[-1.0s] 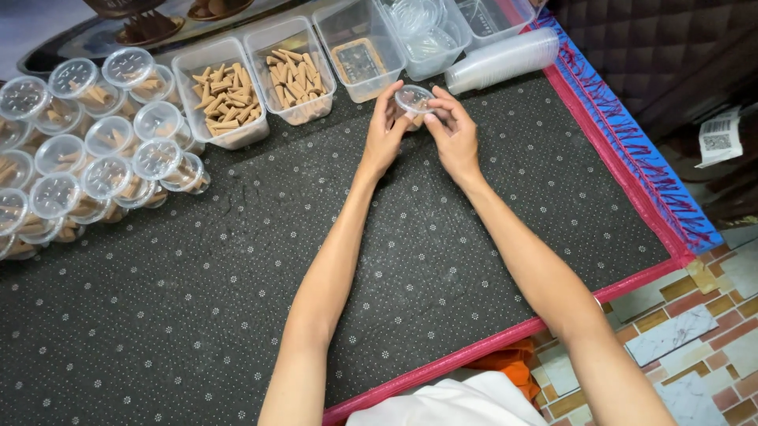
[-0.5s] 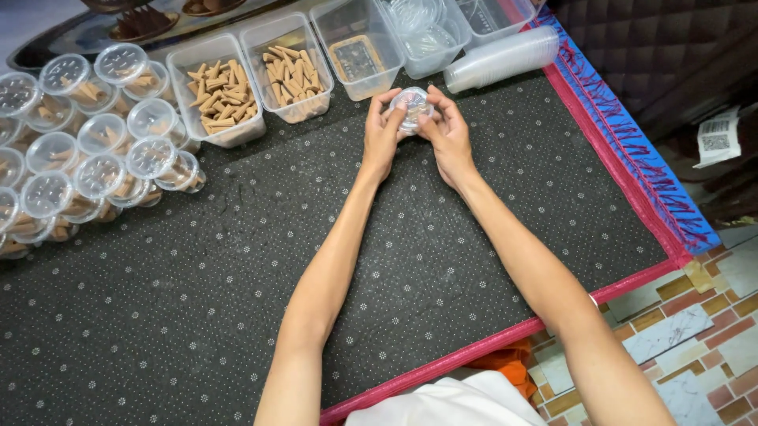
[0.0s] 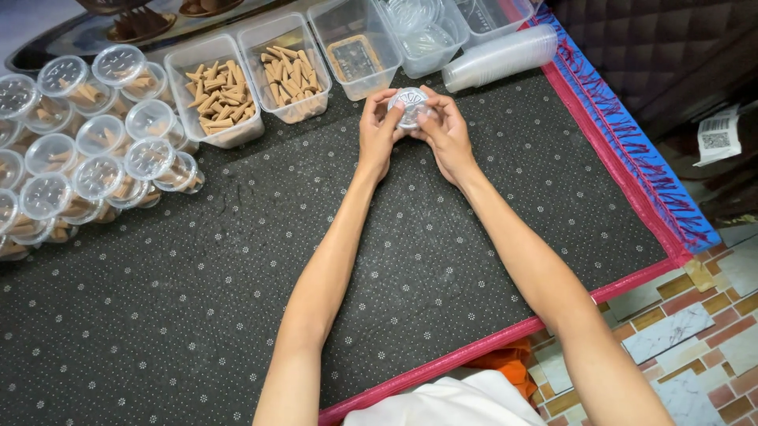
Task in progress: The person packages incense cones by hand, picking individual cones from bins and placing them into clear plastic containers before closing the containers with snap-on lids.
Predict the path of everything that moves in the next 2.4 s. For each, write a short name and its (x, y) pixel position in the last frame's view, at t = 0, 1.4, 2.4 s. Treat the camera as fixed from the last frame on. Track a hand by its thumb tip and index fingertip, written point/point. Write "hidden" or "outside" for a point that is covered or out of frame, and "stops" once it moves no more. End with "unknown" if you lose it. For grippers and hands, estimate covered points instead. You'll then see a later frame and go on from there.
left hand: (402, 103)/(396, 88) (404, 103)/(400, 93) (415, 117)/(410, 88)
right hand: (416, 115)/(424, 102) (416, 116)/(421, 92) (404, 136)/(414, 95)

